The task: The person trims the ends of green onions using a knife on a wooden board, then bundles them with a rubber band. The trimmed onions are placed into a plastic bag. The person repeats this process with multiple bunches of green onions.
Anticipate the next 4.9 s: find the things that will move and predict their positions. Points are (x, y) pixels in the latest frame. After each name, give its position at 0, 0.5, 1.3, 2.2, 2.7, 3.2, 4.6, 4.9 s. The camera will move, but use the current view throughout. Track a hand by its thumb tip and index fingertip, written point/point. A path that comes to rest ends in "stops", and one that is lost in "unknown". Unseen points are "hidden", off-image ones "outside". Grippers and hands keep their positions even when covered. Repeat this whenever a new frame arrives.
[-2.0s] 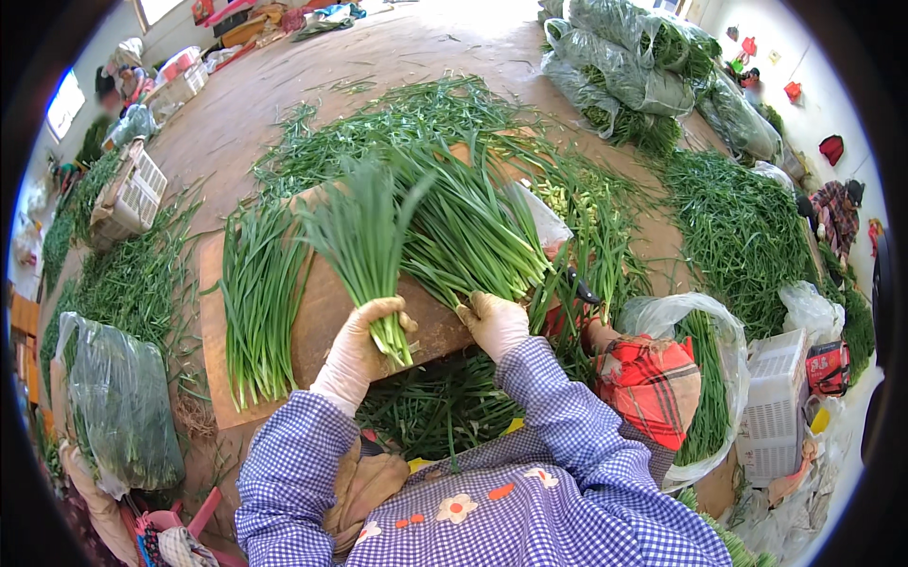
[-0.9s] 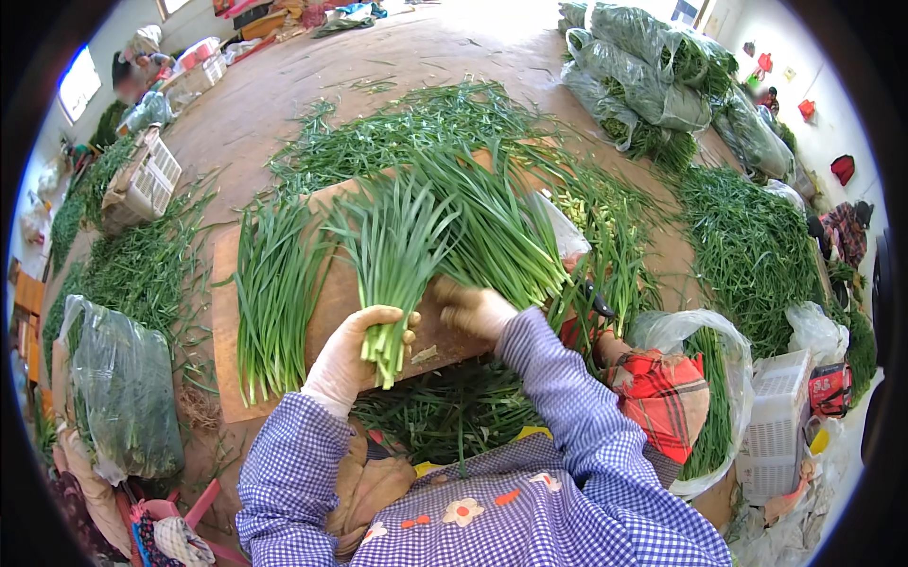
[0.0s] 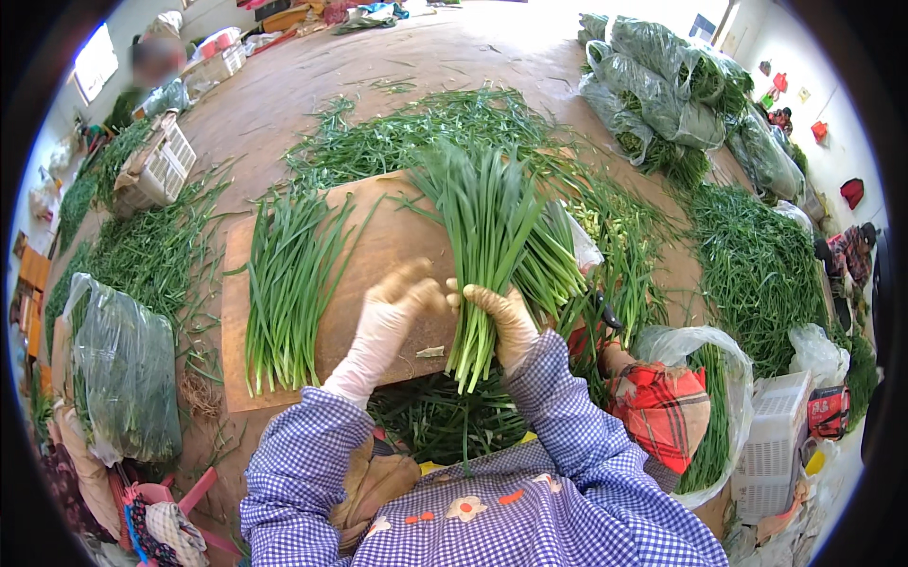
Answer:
bunch of green onions: (485, 255) (389, 262) (205, 303) (162, 334) (229, 314) (232, 310) (288, 277) hidden
left hand: (433, 289)/(429, 267) (438, 294)/(426, 266) (174, 300)/(185, 287) (170, 311)/(175, 308) (221, 293)/(229, 294) (234, 292)/(241, 293) (294, 277)/(246, 254) (452, 287)/(445, 292)
right hand: (472, 290)/(472, 271) (410, 343)/(419, 275) (432, 337)/(430, 326) (407, 369)/(412, 375) (324, 324)/(319, 308) (338, 318)/(334, 326) (557, 347)/(574, 352) (537, 321)/(542, 324)

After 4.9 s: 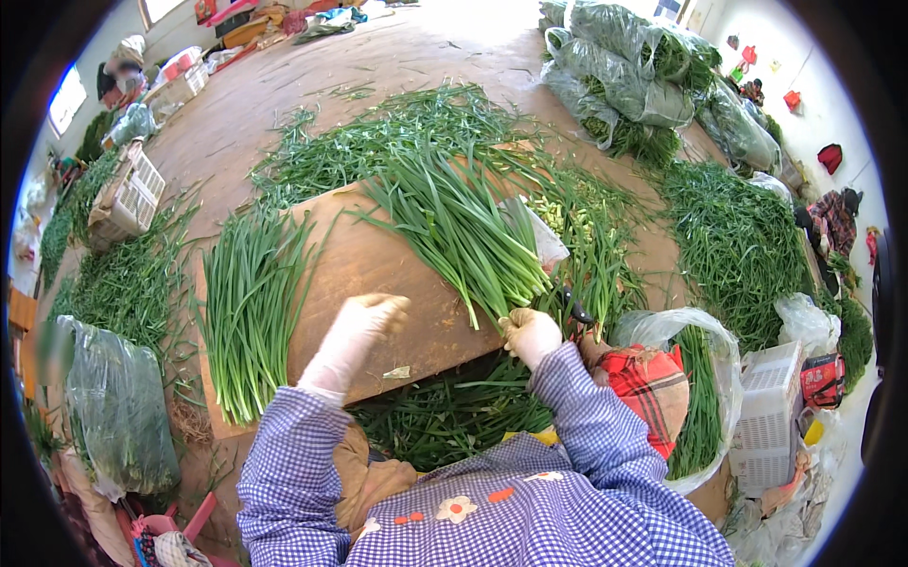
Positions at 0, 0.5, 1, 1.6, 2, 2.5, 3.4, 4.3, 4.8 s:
bunch of green onions: hidden (441, 297) (433, 293) (425, 289) (409, 269) (425, 282) (428, 264) (430, 269) (428, 274)
left hand: (403, 299)/(400, 304) (459, 307)/(468, 304) (445, 359)/(440, 348) (451, 316)/(456, 319) (436, 293)/(447, 289) (459, 318)/(459, 315) (455, 294)/(458, 296) (461, 291)/(465, 309) (456, 306)/(459, 315)
right hand: (499, 321)/(506, 323) (487, 348)/(488, 353) (471, 332)/(486, 332) (446, 358)/(448, 354) (504, 310)/(517, 315) (469, 335)/(463, 346) (478, 309)/(487, 313) (488, 315)/(503, 315) (495, 310)/(509, 321)

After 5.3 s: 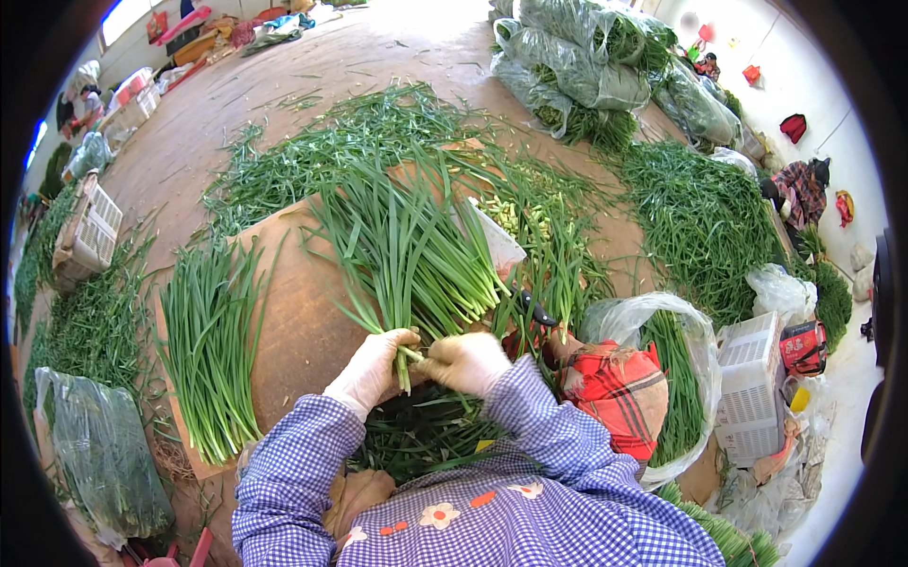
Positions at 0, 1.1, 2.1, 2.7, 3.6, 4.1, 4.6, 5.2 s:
bunch of green onions: (393, 291) (376, 295) (323, 287) (356, 290) (351, 291) (351, 291) (285, 286) (319, 289)
left hand: (414, 334)/(417, 334) (387, 340)/(391, 337) (354, 321)/(355, 323) (387, 343)/(395, 348) (391, 344)/(395, 341) (382, 351)/(386, 353) (327, 314)/(326, 307) (364, 331)/(368, 332)
right hand: (429, 361)/(441, 356) (400, 362)/(418, 319) (398, 329)/(417, 326) (395, 405)/(383, 396) (461, 319)/(461, 331) (400, 296)/(415, 287) (475, 290)/(467, 304) (568, 208)/(519, 200)

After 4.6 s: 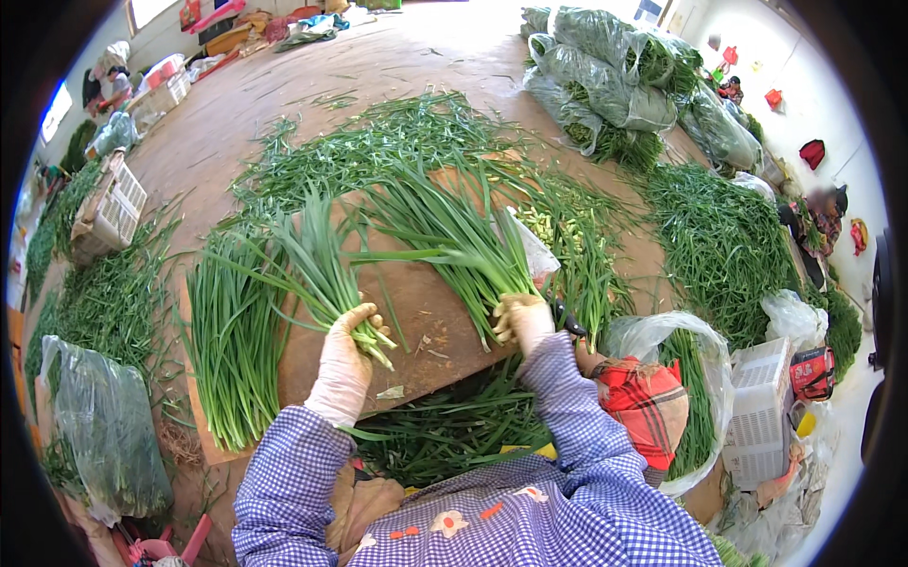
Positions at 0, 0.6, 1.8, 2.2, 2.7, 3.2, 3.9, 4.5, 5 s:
bunch of green onions: (324, 276) (357, 283) (415, 297) (408, 296) (400, 292) (397, 292) (389, 295) (400, 294) (419, 296)
left hand: (364, 308)/(363, 301) (399, 327)/(403, 328) (450, 344)/(454, 352) (442, 349)/(445, 340) (429, 340)/(433, 341) (415, 345)/(417, 346) (393, 338)/(399, 342) (417, 345)/(425, 347) (433, 340)/(448, 344)
right hand: (508, 295)/(499, 308) (603, 221)/(556, 211) (457, 361)/(461, 350) (476, 325)/(490, 317) (515, 320)/(512, 326) (472, 335)/(476, 336) (491, 342)/(499, 339) (477, 357)/(467, 345) (451, 400)/(441, 393)

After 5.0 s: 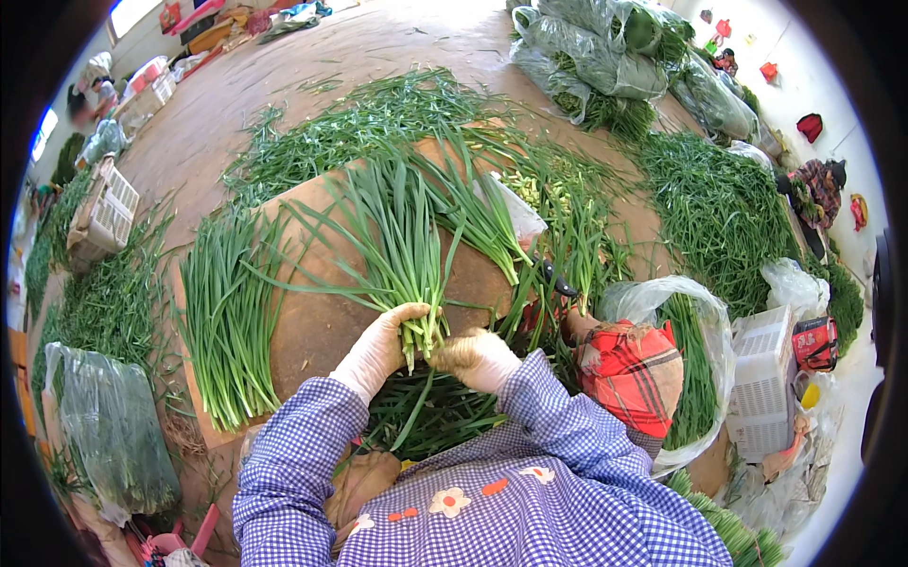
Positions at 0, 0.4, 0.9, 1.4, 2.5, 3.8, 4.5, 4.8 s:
bunch of green onions: (404, 262) (395, 263) (358, 245) (354, 247) (369, 258) (389, 268) (324, 236) (335, 240)
left hand: (420, 306)/(437, 310) (404, 310)/(422, 313) (365, 283)/(384, 280) (359, 287)/(378, 288) (382, 303)/(406, 298) (401, 322)/(420, 319) (331, 274)/(357, 262) (339, 275)/(365, 260)
right hand: (442, 367)/(431, 360) (446, 331)/(441, 279) (479, 464)/(486, 449) (441, 321)/(456, 318) (463, 316)/(456, 309) (417, 367)/(425, 351) (494, 319)/(478, 324) (483, 334)/(483, 342)

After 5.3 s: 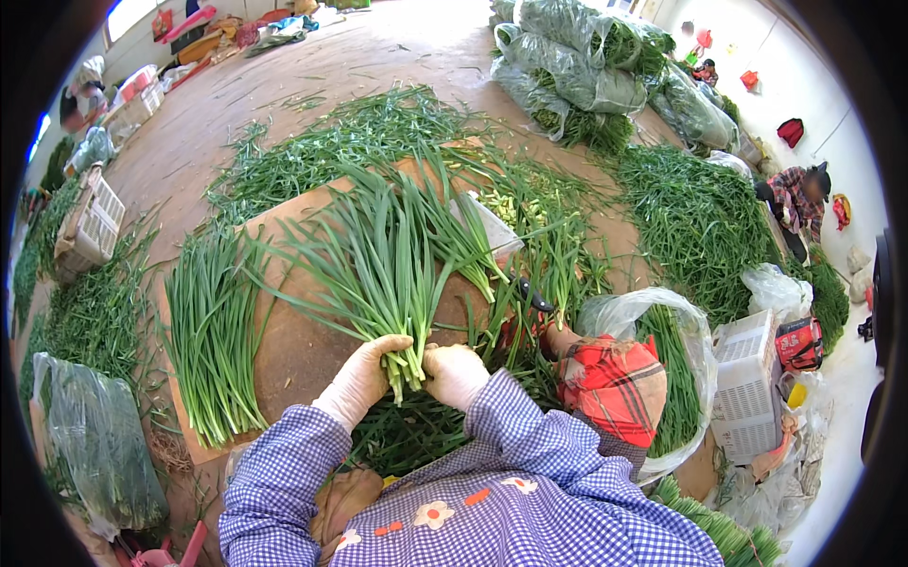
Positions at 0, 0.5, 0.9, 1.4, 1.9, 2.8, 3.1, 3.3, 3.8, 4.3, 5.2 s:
bunch of green onions: (387, 281) (362, 265) (374, 272) (339, 274) (371, 279) (348, 272) (356, 273) (367, 272) (349, 266) (374, 285) (355, 274)
left hand: (402, 340)/(420, 333) (361, 308)/(399, 290) (373, 322)/(396, 318) (341, 331)/(343, 331) (370, 332)/(395, 329) (360, 325)/(387, 318) (371, 335)/(398, 330) (370, 333)/(400, 324) (361, 322)/(391, 312) (371, 344)/(405, 331) (370, 332)/(397, 324)
right hand: (422, 377)/(424, 364) (476, 287)/(480, 294) (490, 305)/(495, 309) (493, 315)/(497, 320) (430, 341)/(433, 333) (450, 317)/(461, 314) (420, 335)/(417, 337) (407, 368)/(410, 365) (486, 290)/(490, 295) (390, 380)/(391, 389) (441, 447)/(428, 439)

